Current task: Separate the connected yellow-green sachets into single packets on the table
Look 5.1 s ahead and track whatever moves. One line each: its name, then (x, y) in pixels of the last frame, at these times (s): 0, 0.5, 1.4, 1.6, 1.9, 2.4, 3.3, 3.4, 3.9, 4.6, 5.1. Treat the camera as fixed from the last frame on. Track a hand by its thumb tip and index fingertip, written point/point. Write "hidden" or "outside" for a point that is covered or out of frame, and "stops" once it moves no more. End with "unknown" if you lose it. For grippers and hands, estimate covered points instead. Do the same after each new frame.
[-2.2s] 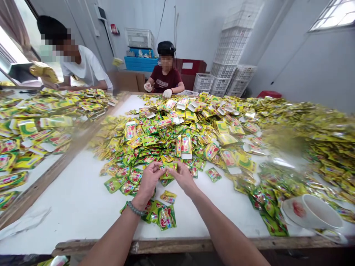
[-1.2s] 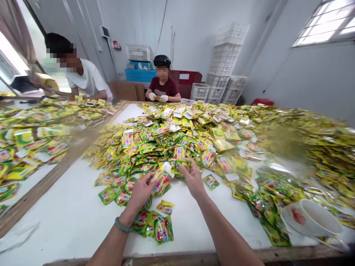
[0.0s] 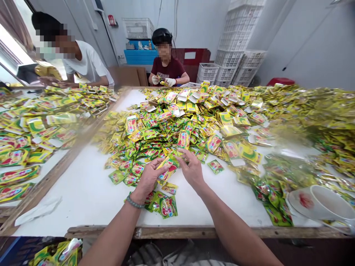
yellow pouch with white flap: (167, 167) (165, 172) (152, 174) (138, 190) (136, 196) (131, 204) hidden hidden hidden hidden hidden
small yellow sachet: hidden hidden hidden hidden hidden hidden hidden hidden (171, 156) (167, 163) (170, 156)
left hand: (170, 165)/(168, 159) (168, 165)/(168, 161) (143, 181)/(141, 170) (132, 185)/(128, 178) (132, 191)/(130, 179) (124, 195)/(130, 184) unknown
right hand: (176, 156)/(173, 153) (167, 164)/(169, 171) (144, 177)/(150, 162) (134, 182)/(135, 181) (134, 181)/(136, 181) (134, 192)/(130, 191) (164, 157)/(163, 148) (166, 158)/(163, 149) (174, 154)/(173, 152) (169, 160)/(172, 162) (169, 155)/(171, 155)

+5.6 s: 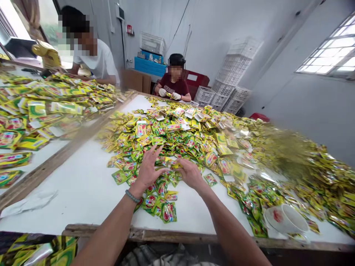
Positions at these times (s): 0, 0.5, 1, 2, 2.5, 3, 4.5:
yellow pouch with white flap: (176, 162) (168, 170) (168, 173) (165, 173) (166, 175) (164, 175) (171, 175)
small yellow sachet: (174, 164) (187, 161) (182, 162) (175, 161) hidden hidden hidden
left hand: (168, 167)/(162, 152) (167, 165)/(165, 163) (172, 174)/(172, 167) (169, 170)/(168, 163) (169, 168)/(169, 164) (167, 165)/(169, 164) (172, 169)/(171, 161)
right hand: (177, 167)/(174, 166) (185, 159)/(187, 161) (177, 164)/(181, 168) (174, 163)/(179, 167) (172, 166)/(170, 170) (167, 167)/(168, 172) (176, 165)/(179, 163)

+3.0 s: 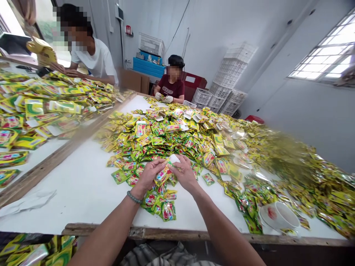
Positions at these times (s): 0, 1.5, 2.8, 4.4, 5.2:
yellow pouch with white flap: (209, 159) (209, 159) (209, 159) (196, 161) (163, 174)
right hand: (168, 166)/(168, 171) (177, 164)/(179, 162) (175, 168)/(170, 165) (198, 159)/(200, 152) (182, 175)/(185, 176)

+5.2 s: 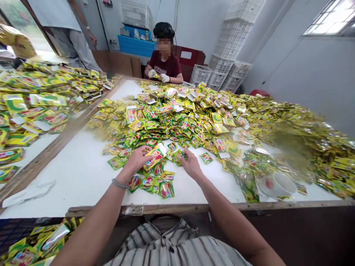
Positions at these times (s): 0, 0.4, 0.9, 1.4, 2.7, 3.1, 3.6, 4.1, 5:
yellow pouch with white flap: (155, 156) (155, 164) (155, 164) (153, 161) (150, 158) (151, 159) (152, 160) (153, 155) (176, 149)
small green sachet: (179, 157) (172, 151) (169, 148) (168, 149) hidden hidden hidden hidden hidden
small yellow sachet: hidden hidden hidden hidden (173, 170) (172, 174) (177, 162) (173, 145) hidden
left hand: (159, 156)/(153, 152) (160, 158)/(158, 155) (161, 158)/(161, 153) (157, 155)/(157, 151) (155, 153)/(153, 148) (156, 154)/(154, 149) (157, 154)/(154, 150) (155, 151)/(153, 148) (172, 149)/(168, 144)
right hand: (177, 155)/(180, 157) (173, 150)/(171, 148) (171, 145)/(173, 148) (169, 146)/(175, 150) (169, 171)/(171, 170) (177, 174)/(174, 175) (177, 166)/(177, 162) (175, 143)/(174, 147) (178, 146)/(177, 146)

